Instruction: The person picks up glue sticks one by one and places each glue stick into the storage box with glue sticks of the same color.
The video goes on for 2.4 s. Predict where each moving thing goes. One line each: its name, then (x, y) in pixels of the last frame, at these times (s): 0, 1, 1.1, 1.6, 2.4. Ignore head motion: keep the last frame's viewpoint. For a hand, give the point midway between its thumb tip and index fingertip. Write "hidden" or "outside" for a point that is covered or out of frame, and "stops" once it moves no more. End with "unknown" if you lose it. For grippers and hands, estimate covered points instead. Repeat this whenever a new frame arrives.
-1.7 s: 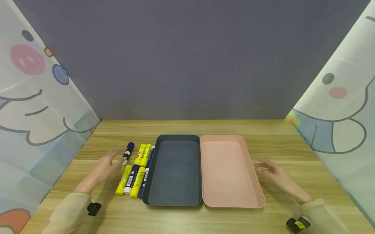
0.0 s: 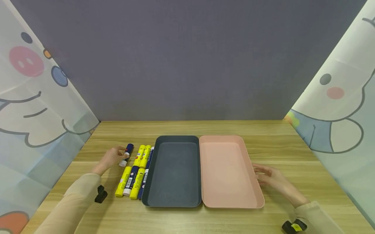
dark blue glue stick: (127, 155) (128, 155) (127, 155) (128, 153) (137, 146)
left hand: (121, 155) (123, 156) (123, 156) (123, 154) (133, 146)

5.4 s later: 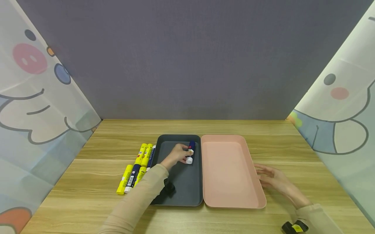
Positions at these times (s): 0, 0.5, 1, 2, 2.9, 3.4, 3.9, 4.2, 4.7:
left hand: (190, 153) (191, 153) (189, 153) (185, 152) (171, 150) (158, 146) (148, 147) (143, 147) (138, 149)

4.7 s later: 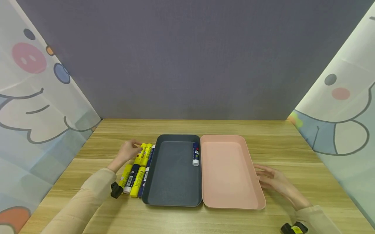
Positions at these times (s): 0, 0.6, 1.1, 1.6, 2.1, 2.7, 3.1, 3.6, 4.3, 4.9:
yellow glue stick: (141, 154) (141, 154) (141, 154) (140, 154) (140, 154) (138, 150) (141, 147) (148, 144) (165, 141) (178, 141)
left hand: (138, 148) (136, 151) (136, 151) (136, 152) (136, 152) (135, 147) (138, 143) (145, 140) (163, 136) (178, 136)

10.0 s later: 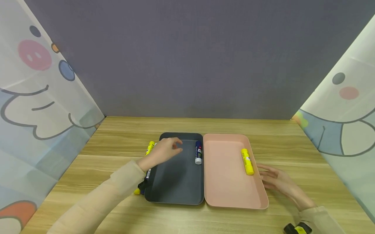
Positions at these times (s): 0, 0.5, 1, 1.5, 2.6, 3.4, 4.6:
yellow glue stick: (126, 176) (126, 176) (126, 176) (126, 176) (126, 176) (129, 171) (130, 166)
left hand: (181, 149) (162, 150) (145, 155) (135, 162) (123, 173) (123, 173) (123, 169)

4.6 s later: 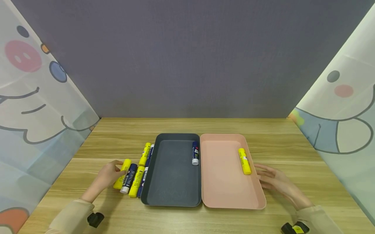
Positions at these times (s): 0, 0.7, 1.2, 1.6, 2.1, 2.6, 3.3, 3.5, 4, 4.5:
yellow glue stick: (122, 174) (127, 169) (135, 161) (148, 156) (161, 153) (171, 152) (190, 151) (195, 152) (205, 155) (212, 157)
left hand: (119, 171) (123, 166) (134, 157) (147, 151) (161, 148) (172, 148) (192, 147) (198, 149) (209, 152) (215, 155)

